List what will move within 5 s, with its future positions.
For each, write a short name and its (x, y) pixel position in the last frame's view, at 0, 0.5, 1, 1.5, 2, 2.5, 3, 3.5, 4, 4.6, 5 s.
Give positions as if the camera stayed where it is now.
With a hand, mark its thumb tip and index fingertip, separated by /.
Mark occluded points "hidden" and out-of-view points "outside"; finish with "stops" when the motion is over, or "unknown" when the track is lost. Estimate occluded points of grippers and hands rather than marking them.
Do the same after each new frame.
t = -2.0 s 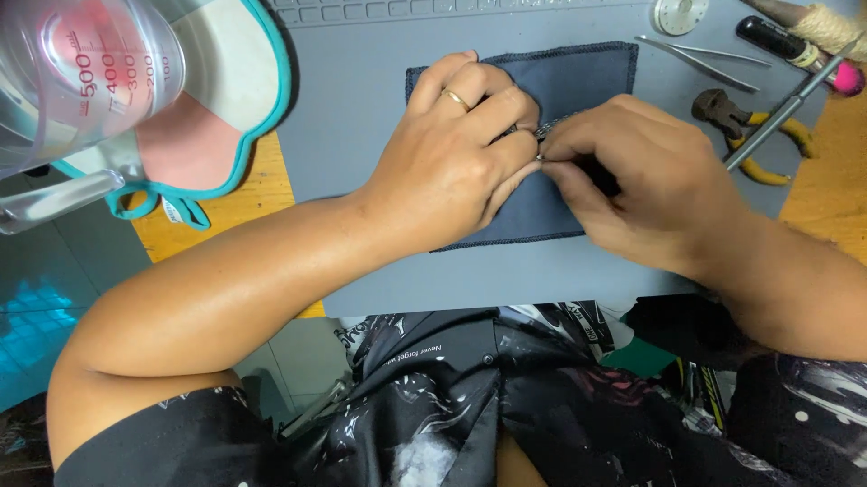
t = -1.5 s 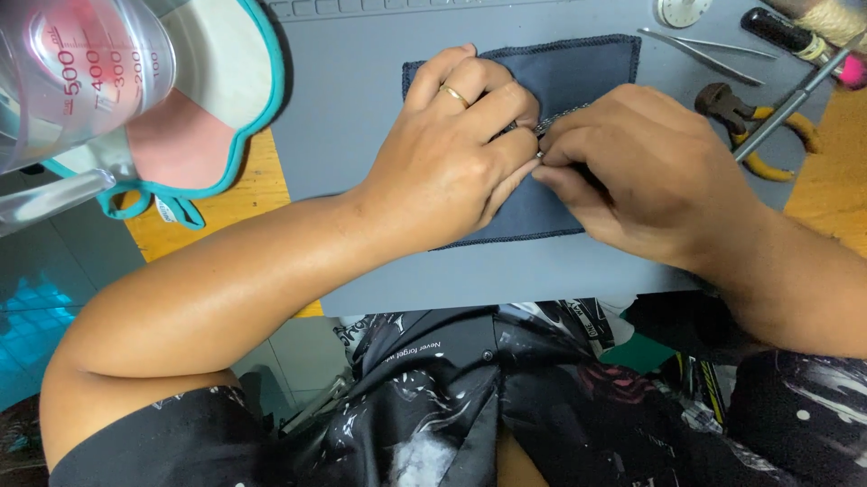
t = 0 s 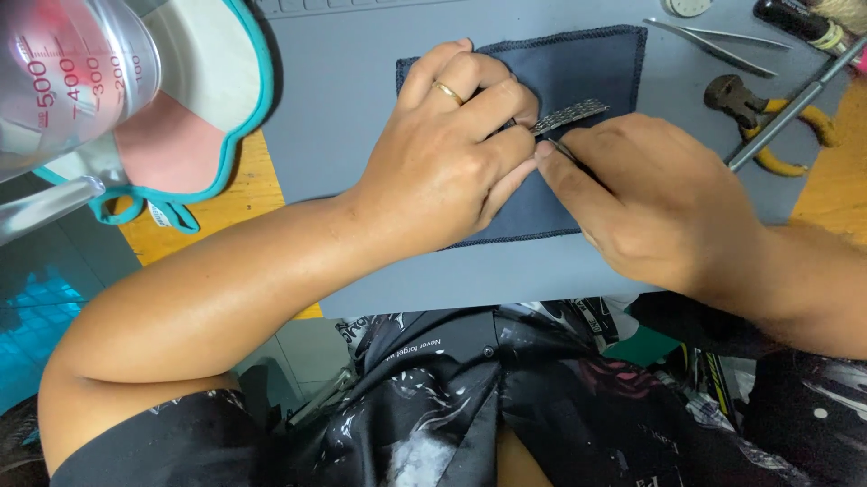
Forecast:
silver wristwatch: hidden hidden hidden (487, 157) (496, 146) (496, 143) (499, 147) (499, 146) (485, 128) (513, 142) (587, 150)
metal link watch band piece: (569, 115) (571, 115) (575, 119) (587, 109) (585, 105) (581, 105) (586, 103) (584, 101) (596, 109) (635, 132) (663, 149)
silver watch clasp: hidden (539, 155) (547, 144) (561, 166) (568, 168) stops
small thin metal pin tool: (562, 152) (563, 134) (576, 133) (590, 133) hidden hidden hidden hidden hidden hidden hidden
left hand: (551, 144)/(516, 148) (546, 149)/(518, 147) (548, 160)/(525, 149) (532, 153)/(513, 152) (526, 145)/(510, 150) (525, 148)/(505, 153) (528, 157)/(517, 149) (526, 158)/(518, 150) (522, 134)/(535, 134) (505, 251)/(525, 225) (455, 257)/(476, 229)
right hand: (569, 167)/(552, 153) (561, 157)/(551, 148) (566, 155)/(583, 150) (569, 188)/(594, 168) (536, 160)/(559, 137) (579, 144)/(579, 137) outside outside (617, 135)/(596, 136) (511, 157)/(465, 86) (563, 177)/(566, 109)

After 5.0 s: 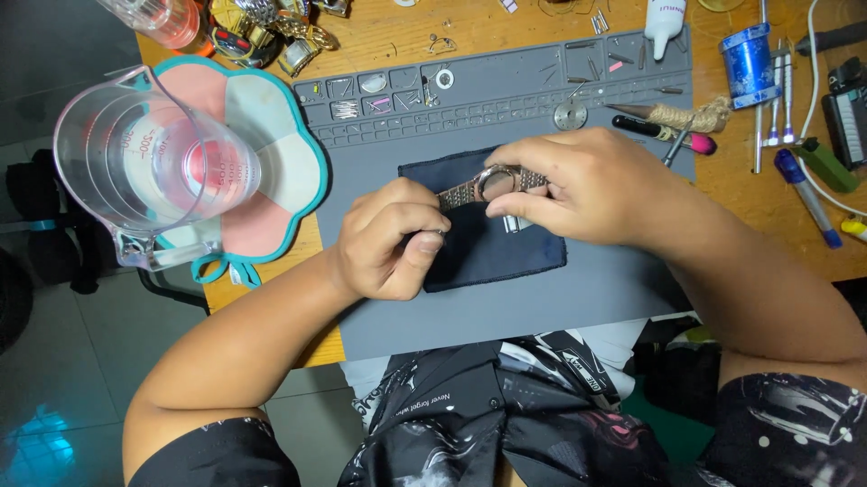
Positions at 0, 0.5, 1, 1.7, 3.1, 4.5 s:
silver wristwatch: (497, 184) (501, 181) (500, 168) (507, 168) (502, 173) (505, 177)
left hand: (428, 233)/(441, 225) (457, 195)/(468, 169) (456, 167)/(456, 167) (433, 168)/(441, 165) (427, 153)/(406, 175) (436, 181)/(440, 156)
right hand: (494, 207)/(492, 172) (516, 194)/(533, 181) (517, 176)/(528, 167) (521, 182)/(533, 167) (528, 183)/(525, 170) (527, 191)/(536, 170)

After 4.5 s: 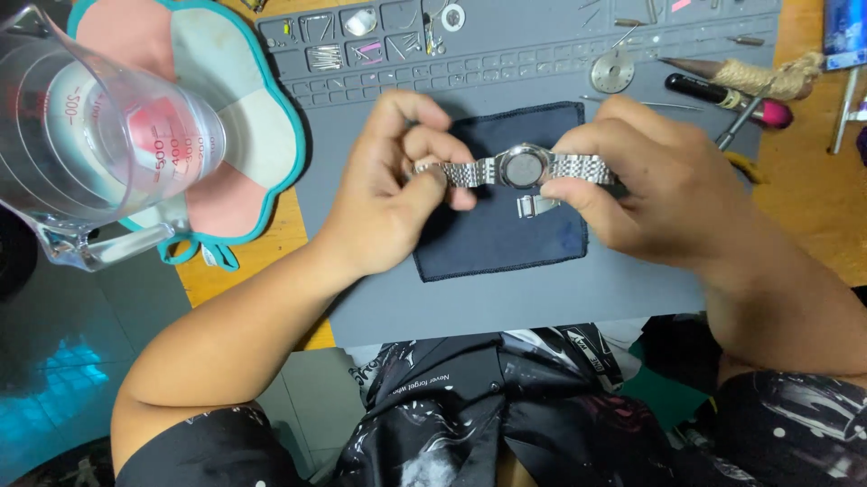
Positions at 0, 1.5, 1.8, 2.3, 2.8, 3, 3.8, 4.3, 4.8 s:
silver wristwatch: (523, 168) (476, 177) (490, 173) (496, 171) (495, 171) (495, 174) (501, 174) (502, 178) hidden
metal link watch band piece: (580, 168) (524, 155) (528, 141) hidden hidden hidden hidden hidden hidden
small thin metal pin tool: (528, 178) (528, 178) (531, 179) (509, 169) (507, 172) (508, 176) hidden hidden hidden
left hand: (436, 171)/(441, 141) (490, 173)/(481, 158) (492, 169)/(487, 158) (494, 168)/(493, 159) (493, 168)/(492, 164) (493, 169)/(492, 168) (500, 179)/(497, 172) stops
right hand: (549, 184)/(562, 157) (562, 155)/(552, 170) (550, 173)/(552, 179) (518, 164)/(514, 162) (518, 170)/(515, 171) (520, 171)/(519, 173) (520, 177)/(518, 183) (511, 178)/(521, 183) (507, 178)/(521, 186)

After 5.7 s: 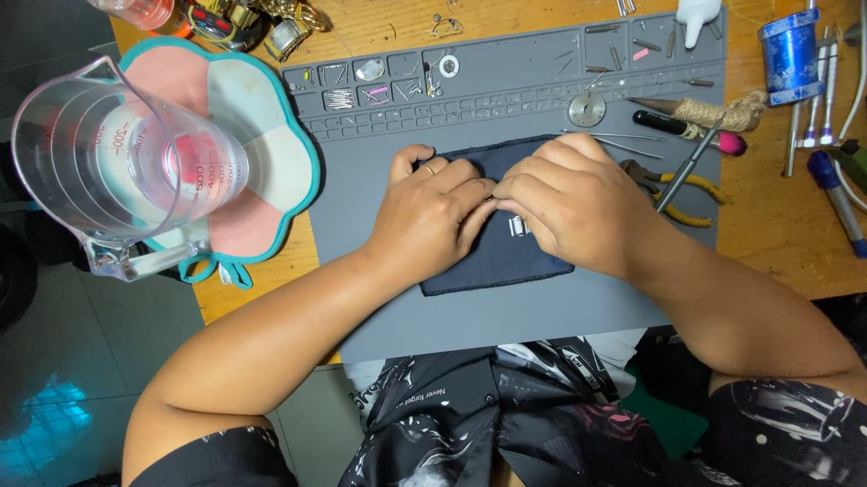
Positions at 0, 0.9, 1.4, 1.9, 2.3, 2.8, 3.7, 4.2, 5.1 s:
silver wristwatch: hidden (494, 197) (493, 197) (492, 200) (484, 194) (448, 194) (443, 201) (448, 207) (458, 224)
metal link watch band piece: hidden (541, 176) (538, 175) (541, 178) (513, 157) (483, 163) (475, 175) (486, 194) (522, 207)
left hand: (495, 197)/(490, 195) (495, 200)/(490, 195) (493, 200)/(487, 195) (496, 202)/(493, 196) (492, 198)/(490, 195) (479, 186)/(485, 185) (473, 188)/(480, 189) (481, 201)/(486, 206) (484, 217)/(494, 227)

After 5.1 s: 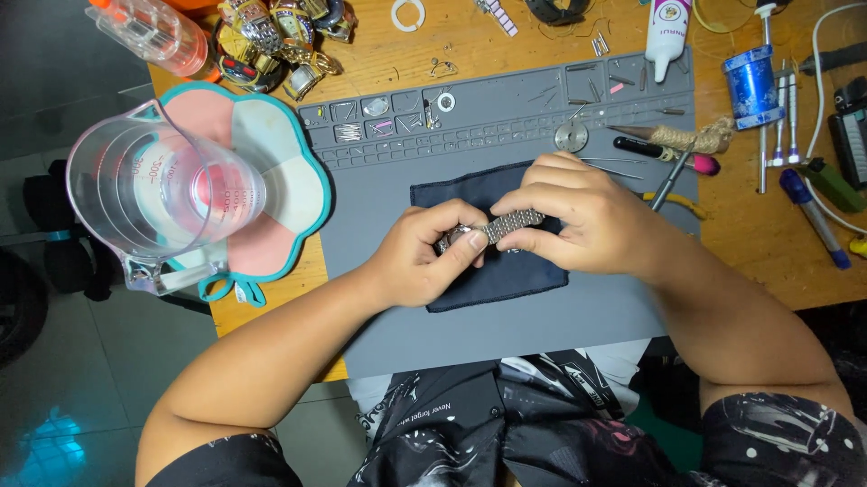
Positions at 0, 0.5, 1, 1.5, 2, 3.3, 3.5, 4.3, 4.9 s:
silver wristwatch: (457, 238) (457, 242) (433, 224) (423, 218) hidden hidden hidden (460, 202) (467, 226)
metal link watch band piece: (513, 222) (525, 236) (504, 219) (496, 200) (475, 219) (406, 173) (421, 169) stops
left hand: (480, 231)/(489, 240) (481, 243)/(497, 228) (468, 221)/(472, 229) (457, 206)/(457, 216) (437, 231)/(416, 241) (433, 289)/(440, 294) (462, 290)/(449, 296) (456, 211)/(459, 186) (484, 228)/(482, 201)
right hand: (500, 239)/(495, 211) (518, 242)/(503, 220) (535, 208)/(505, 203) (537, 193)/(527, 183) (512, 222)/(507, 220) (434, 176)/(433, 174) (462, 177)/(461, 172) (510, 202)/(497, 200) (520, 205)/(511, 206)

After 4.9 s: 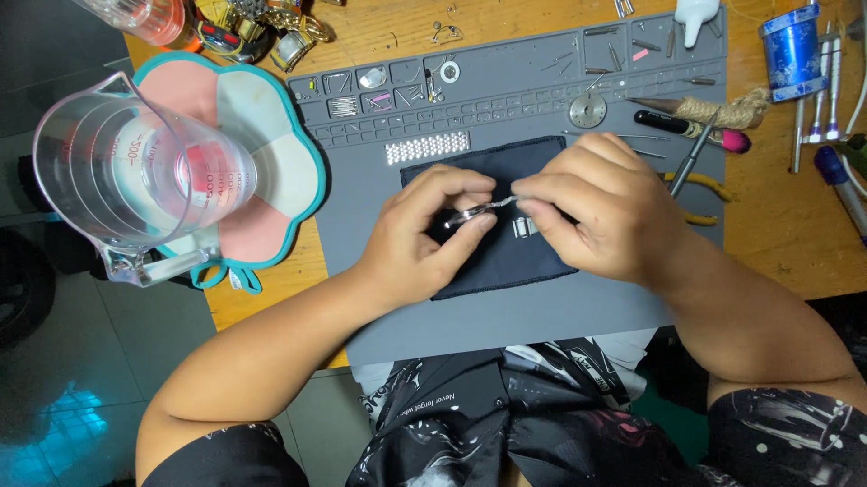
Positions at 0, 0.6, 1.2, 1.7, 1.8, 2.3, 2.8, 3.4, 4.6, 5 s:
silver wristwatch: (470, 214) (484, 217) (491, 206) (485, 203) (486, 202) (485, 203) (489, 204) (487, 205) (476, 212) (474, 213)
small thin metal pin tool: hidden (529, 187) (510, 195) (500, 198) (498, 197) (499, 198) hidden hidden hidden hidden
left hand: (489, 216)/(488, 186) (494, 216)/(501, 208) (496, 209)/(503, 198) (491, 202)/(492, 198) (490, 202)/(491, 198) (491, 203)/(490, 200) (491, 204)/(492, 200) (494, 206)/(493, 203) stops
right hand: (529, 191)/(519, 192) (545, 190)/(535, 175) (510, 209)/(496, 192) (515, 190)/(502, 191) (513, 192)/(502, 192) (512, 192)/(505, 193) (512, 194)/(501, 197) (507, 196)/(498, 199) (493, 205)/(515, 208) (491, 203)/(523, 212)

